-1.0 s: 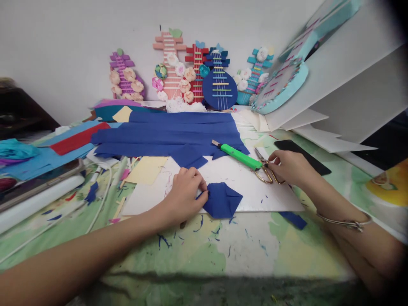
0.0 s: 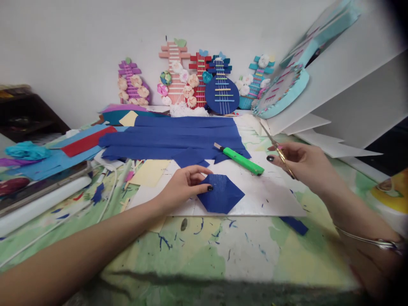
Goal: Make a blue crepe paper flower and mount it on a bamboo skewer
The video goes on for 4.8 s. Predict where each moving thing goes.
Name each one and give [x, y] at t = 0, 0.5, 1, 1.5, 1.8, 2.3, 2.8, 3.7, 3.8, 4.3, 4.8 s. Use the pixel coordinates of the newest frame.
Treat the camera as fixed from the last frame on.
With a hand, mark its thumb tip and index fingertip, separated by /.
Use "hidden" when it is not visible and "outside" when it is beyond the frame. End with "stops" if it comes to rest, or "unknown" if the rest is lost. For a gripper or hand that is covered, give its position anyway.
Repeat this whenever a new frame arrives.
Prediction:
small blue crepe paper piece: [221, 194] [208, 200] [212, 200] [211, 201] [211, 201] [211, 202] [211, 201] [210, 202] stops
gold-handled scissors: [278, 150] [252, 193] [247, 200] stops
left hand: [212, 188]/[211, 176] [213, 189]/[204, 188] [215, 186]/[213, 180] [214, 187]/[216, 176] stops
right hand: [270, 158]/[270, 154] [239, 205]/[254, 199] [234, 211]/[249, 209] [232, 213]/[244, 212] [231, 212]/[242, 212] [230, 212]/[242, 213] [231, 210]/[244, 213] [234, 209]/[245, 213] [234, 210]/[245, 212] [236, 212]/[245, 215] [236, 213]/[247, 215]

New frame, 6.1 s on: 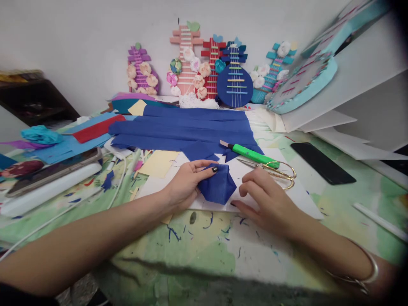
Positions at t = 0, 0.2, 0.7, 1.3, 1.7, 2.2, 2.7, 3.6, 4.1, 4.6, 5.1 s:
small blue crepe paper piece: [217, 184] [218, 188] [231, 189] [229, 182] [231, 186] [229, 183] stops
left hand: [217, 168]/[218, 163] [221, 173]/[221, 168] [225, 211]/[221, 201] [219, 191]/[220, 193] [221, 191]/[223, 195] [216, 191]/[218, 196] [216, 189]/[216, 193] [217, 189]/[217, 192] [216, 186]/[214, 192] [217, 189]/[220, 189] [221, 191]/[226, 196]
right hand: [239, 197]/[242, 198] [238, 197]/[234, 198] [250, 186]/[245, 190] [249, 184]/[243, 188] [246, 193]/[240, 193] [246, 192]/[244, 195] [247, 191]/[247, 194] [247, 192]/[239, 193] [243, 197]/[238, 203] [245, 199]/[238, 202] [242, 205]/[230, 196]

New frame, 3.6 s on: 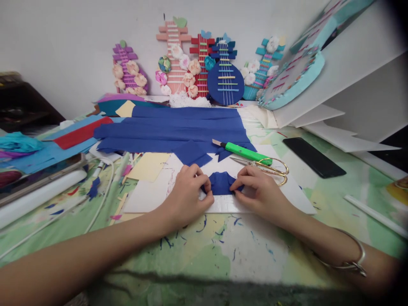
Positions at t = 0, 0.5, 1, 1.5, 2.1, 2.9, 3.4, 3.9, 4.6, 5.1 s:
small blue crepe paper piece: [221, 184] [221, 184] [222, 183] [223, 182] [224, 184] [224, 183] [227, 188] [221, 184] [224, 195] [225, 188]
left hand: [209, 190]/[209, 193] [209, 187]/[206, 193] [210, 190]/[213, 189] [214, 192]/[219, 196] [212, 200]/[216, 203] [203, 195]/[207, 202] [207, 186]/[216, 181] [228, 218]/[224, 196] [215, 212]/[220, 215] [213, 195]/[217, 197]
right hand: [240, 191]/[232, 192] [236, 197]/[232, 203] [238, 199]/[231, 202] [236, 205]/[223, 196] [241, 202]/[235, 204] unknown

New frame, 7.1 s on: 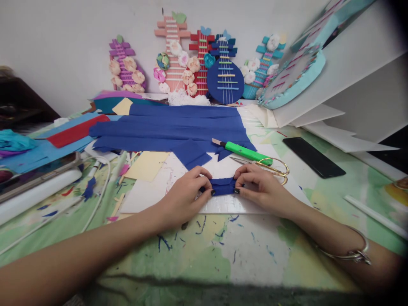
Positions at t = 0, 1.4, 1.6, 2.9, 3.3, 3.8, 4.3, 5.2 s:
small blue crepe paper piece: [223, 186] [222, 186] [222, 186] [223, 186] [223, 186] [221, 186] [220, 180] [220, 177]
left hand: [211, 190]/[210, 195] [205, 191]/[213, 191] [209, 190]/[216, 192] [206, 194]/[209, 203] [203, 193]/[204, 203] [216, 191]/[213, 175] [221, 188]/[220, 179] [208, 182]/[213, 176]
right hand: [237, 189]/[238, 193] [239, 189]/[232, 191] [237, 192]/[228, 195] unknown

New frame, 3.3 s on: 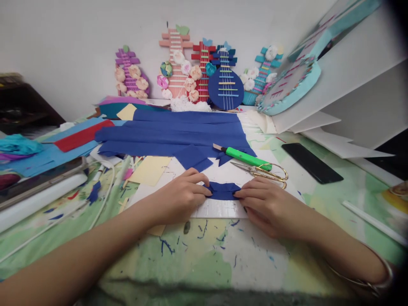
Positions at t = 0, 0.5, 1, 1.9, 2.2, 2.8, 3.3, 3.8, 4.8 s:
small blue crepe paper piece: [224, 191] [222, 191] [221, 185] [221, 183] [223, 183] [221, 183] [222, 183] [220, 188] [218, 187]
left hand: [204, 198]/[205, 208] [217, 195]/[215, 180] [222, 193]/[222, 184] [210, 188]/[215, 181] [210, 189]/[215, 183] [211, 180]/[208, 182] [215, 181]/[204, 173] [218, 186]/[211, 178] [214, 176]/[207, 181]
right hand: [248, 209]/[238, 210] [229, 194]/[223, 174] [225, 189]/[220, 177] [236, 185]/[232, 181] [238, 187]/[237, 184] [242, 183]/[238, 187] [240, 175]/[250, 194] [221, 194]/[218, 191] [225, 191]/[222, 188]

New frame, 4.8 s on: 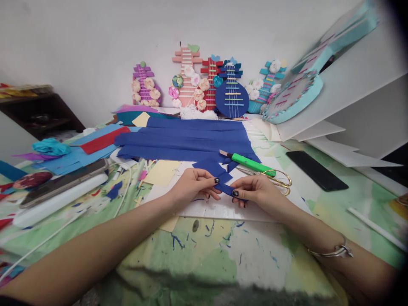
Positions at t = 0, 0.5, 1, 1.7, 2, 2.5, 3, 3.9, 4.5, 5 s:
small blue crepe paper piece: [225, 190] [227, 191] [230, 195] [234, 204] [232, 203] [225, 194] [227, 189] [230, 194] [218, 194] [221, 194]
left hand: [221, 179]/[215, 184] [221, 180]/[218, 181] [225, 184]/[221, 185] [228, 197]/[225, 186] [228, 194]/[224, 184] [220, 183]/[217, 179] [212, 180]/[206, 178] [230, 212]/[229, 194] [226, 215]/[229, 198] [226, 215]/[225, 195]
right hand: [231, 193]/[228, 191] [231, 199]/[227, 195] [229, 199]/[227, 198] [228, 201]/[226, 203] [228, 204]/[227, 206] [232, 200]/[232, 202] [241, 195]/[239, 192] [249, 190]/[243, 189] [238, 214]/[223, 194] [237, 212]/[229, 194]

